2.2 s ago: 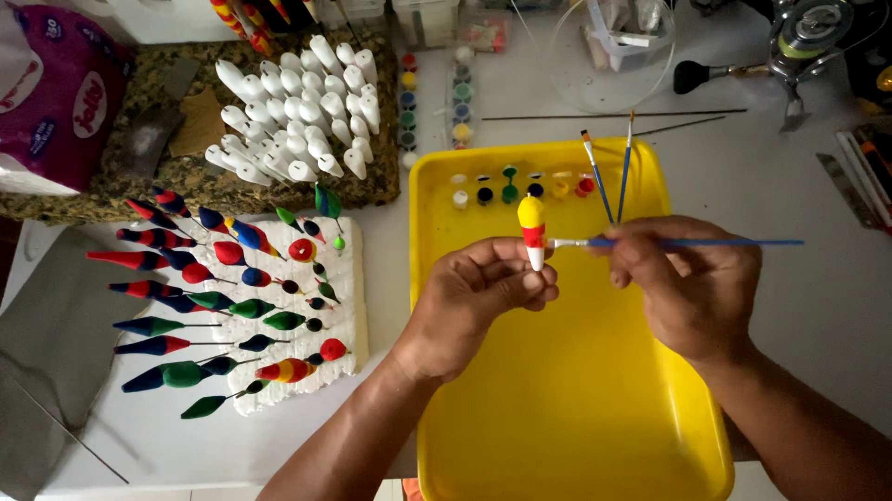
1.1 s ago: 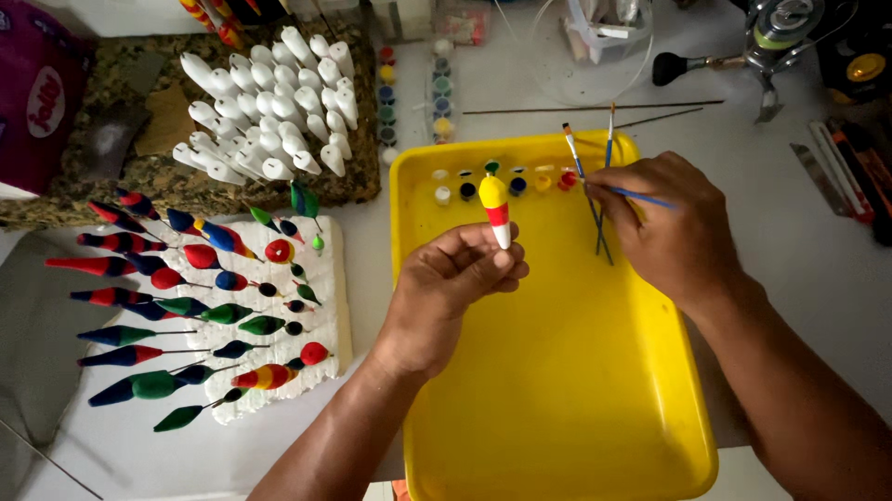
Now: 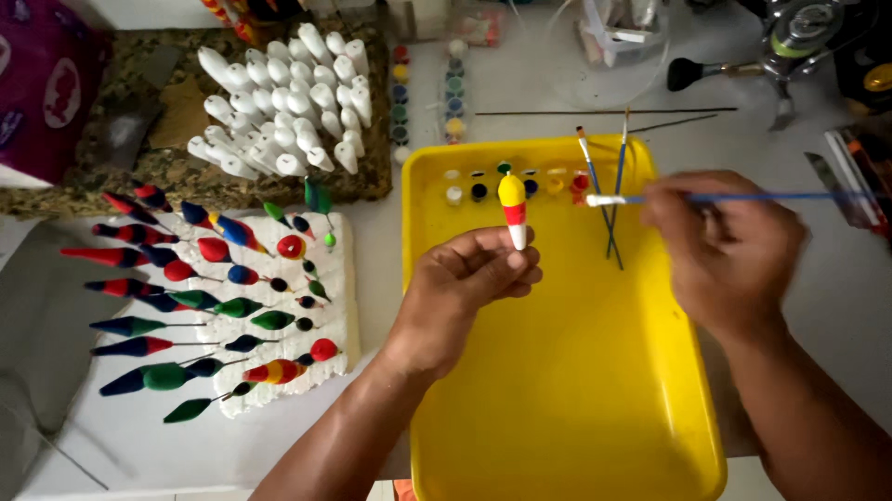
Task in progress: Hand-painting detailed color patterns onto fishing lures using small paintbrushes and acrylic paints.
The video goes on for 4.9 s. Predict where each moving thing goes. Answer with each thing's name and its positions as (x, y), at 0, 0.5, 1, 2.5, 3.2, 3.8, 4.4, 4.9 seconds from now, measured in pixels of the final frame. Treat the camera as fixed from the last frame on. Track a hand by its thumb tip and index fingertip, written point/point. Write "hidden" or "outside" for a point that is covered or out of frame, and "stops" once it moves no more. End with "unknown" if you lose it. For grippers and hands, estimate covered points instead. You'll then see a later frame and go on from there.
yellow-topped red fishing float: (514, 212) (527, 219) (528, 220) (528, 220) (528, 218) (528, 219) (522, 212) (536, 222)
blue-handled flat paintbrush: (716, 198) (679, 232) (691, 233) (686, 267) (687, 267) (685, 273) (661, 316) (691, 266)
left hand: (516, 259)/(524, 239) (526, 269)/(535, 251) (527, 269)/(536, 252) (527, 268)/(535, 255) (524, 268)/(532, 254) (525, 265)/(532, 253) (521, 262)/(529, 250) (528, 268)/(537, 256)
right hand: (641, 199)/(641, 187) (625, 239)/(612, 221) (626, 237)/(616, 232) (620, 264)/(603, 253) (632, 262)/(619, 243) (619, 268)/(605, 251) (593, 288)/(587, 275) (612, 255)/(609, 251)

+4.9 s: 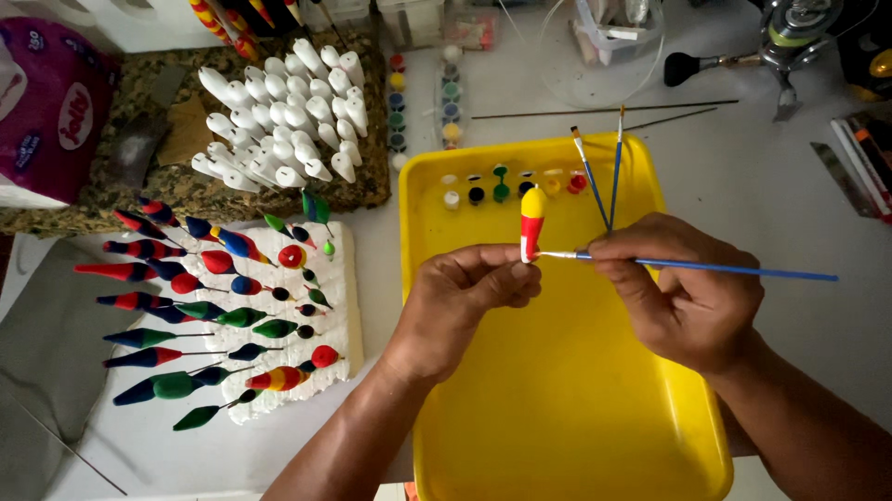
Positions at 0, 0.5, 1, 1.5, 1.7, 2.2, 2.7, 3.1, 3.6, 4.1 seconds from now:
blue-handled flat paintbrush: (683, 264) (683, 272) (689, 272) (712, 271) (682, 271) (678, 296) (625, 327) (655, 309) (678, 307) (619, 345)
left hand: (523, 269)/(533, 257) (520, 267)/(530, 257) (522, 272)/(529, 254) (524, 274)/(529, 259) (525, 276)/(530, 259) (522, 273)/(525, 259) (516, 270)/(519, 252) stops
right hand: (603, 256)/(600, 251) (601, 262)/(599, 257) (610, 260)/(607, 255) (615, 251)/(614, 245) (598, 261)/(595, 255) (614, 265)/(612, 256) (573, 299)/(567, 283) (586, 285)/(577, 273) (614, 269)/(614, 261) (568, 307)/(563, 303)

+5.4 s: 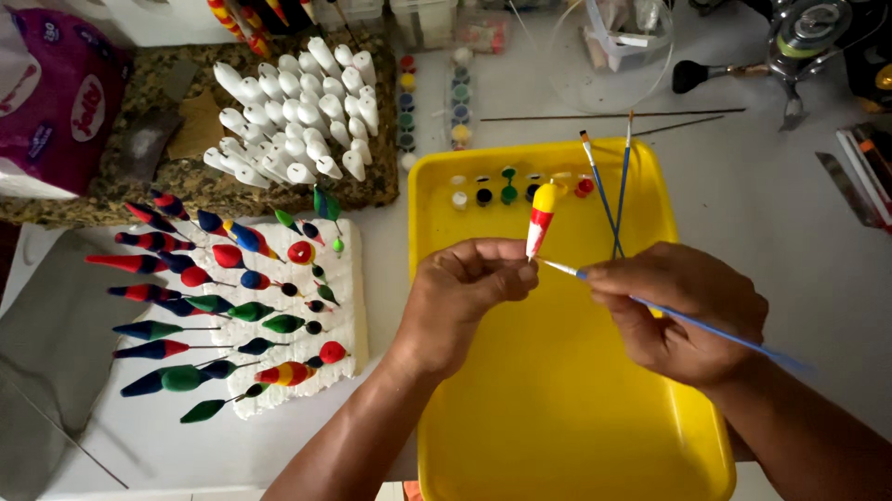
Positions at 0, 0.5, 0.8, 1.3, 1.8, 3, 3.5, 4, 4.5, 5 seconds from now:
yellow-topped red fishing float: (541, 218) (548, 221) (544, 219) (543, 220) (549, 224) (538, 215) (538, 216) (554, 231) (544, 225) (554, 232)
blue-handled flat paintbrush: (669, 313) (678, 320) (634, 338) (688, 315) (695, 287) (661, 335) (632, 334) (687, 300) (634, 351) (703, 237)
left hand: (524, 275)/(526, 253) (531, 279)/(530, 258) (527, 276)/(529, 257) (528, 275)/(529, 254) (531, 278)/(532, 259) (528, 274)/(522, 250) (525, 269)/(484, 252) (532, 282)/(481, 262) stops
right hand: (602, 290)/(595, 278) (628, 285)/(623, 264) (579, 299)/(576, 291) (619, 272)/(611, 270) (617, 263)/(615, 260) (607, 296)/(604, 289) (597, 295)/(585, 291) (611, 277)/(606, 268) (594, 302)/(581, 297) (631, 245)/(624, 241)

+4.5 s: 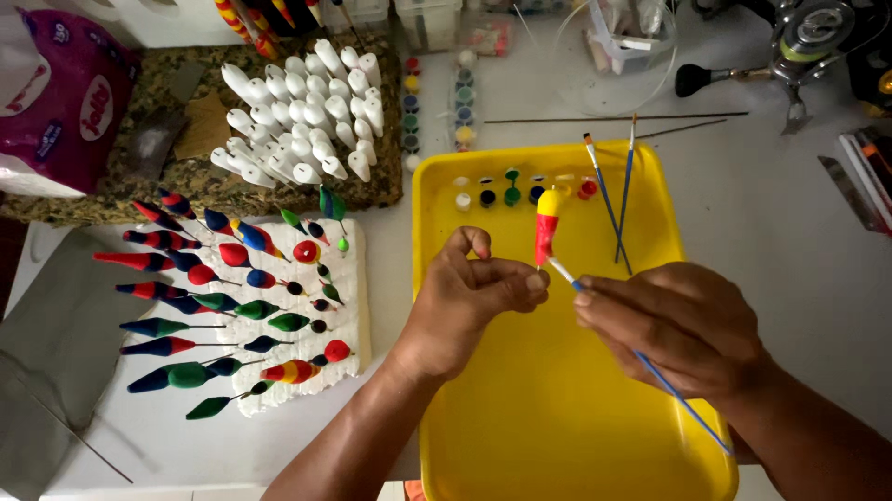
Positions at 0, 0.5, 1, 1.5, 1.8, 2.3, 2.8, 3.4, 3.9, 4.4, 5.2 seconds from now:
blue-handled flat paintbrush: (636, 351) (704, 238) (709, 204) (644, 194) (634, 194) (705, 187) (667, 333) (641, 331) (622, 343) (631, 350) (640, 334)
right hand: (595, 302)/(583, 297) (633, 245)/(625, 241) (661, 191)/(655, 191) (613, 192)/(614, 184) (605, 191)/(606, 186) (655, 190)/(643, 189) (608, 299)/(607, 284) (591, 287)/(593, 282) (577, 294)/(573, 292) (581, 302)/(573, 303) (575, 301)/(575, 290)

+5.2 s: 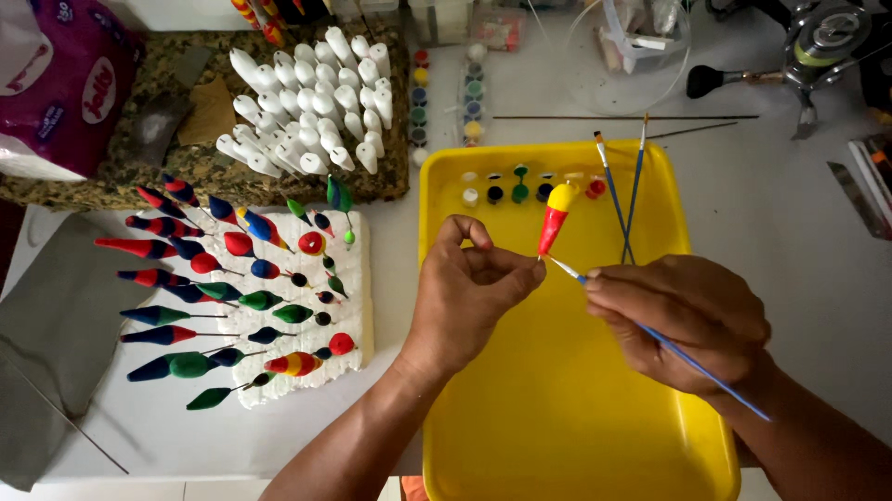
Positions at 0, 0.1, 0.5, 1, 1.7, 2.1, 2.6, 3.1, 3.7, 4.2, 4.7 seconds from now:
blue-handled flat paintbrush: (655, 335) (671, 339) (678, 328) (701, 319) (651, 353) (648, 350) (722, 302) (664, 193) (645, 191) (752, 205) (674, 328)
right hand: (588, 300)/(590, 289) (603, 297)/(600, 284) (609, 290)/(607, 281) (633, 272)/(626, 268) (605, 316)/(593, 306) (607, 307)/(593, 309) (678, 280)/(665, 275) (632, 187)/(630, 187) (613, 188)/(620, 186) (703, 195)/(694, 195) (613, 297)/(618, 277)

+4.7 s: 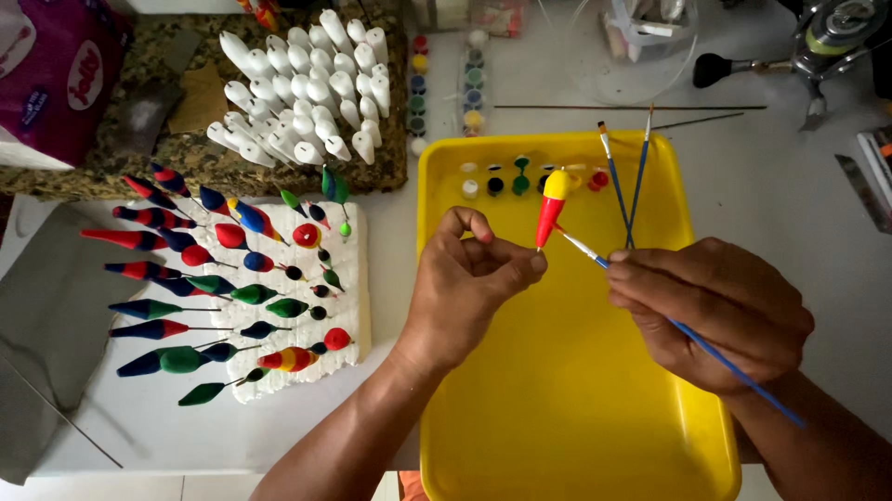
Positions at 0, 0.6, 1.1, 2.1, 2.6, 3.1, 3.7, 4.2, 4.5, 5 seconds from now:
blue-handled flat paintbrush: (679, 326) (650, 323) (652, 337) (660, 337) (650, 342) (660, 324) (653, 343) (658, 339) (664, 326) (665, 332)
right hand: (615, 293)/(621, 273) (604, 281)/(603, 271) (597, 295)/(590, 288) (603, 297)/(597, 288) (596, 295)/(586, 291) (609, 283)/(607, 276) (597, 286)/(589, 290) (597, 290)/(598, 282) (611, 282)/(616, 273) (609, 296)/(605, 287)

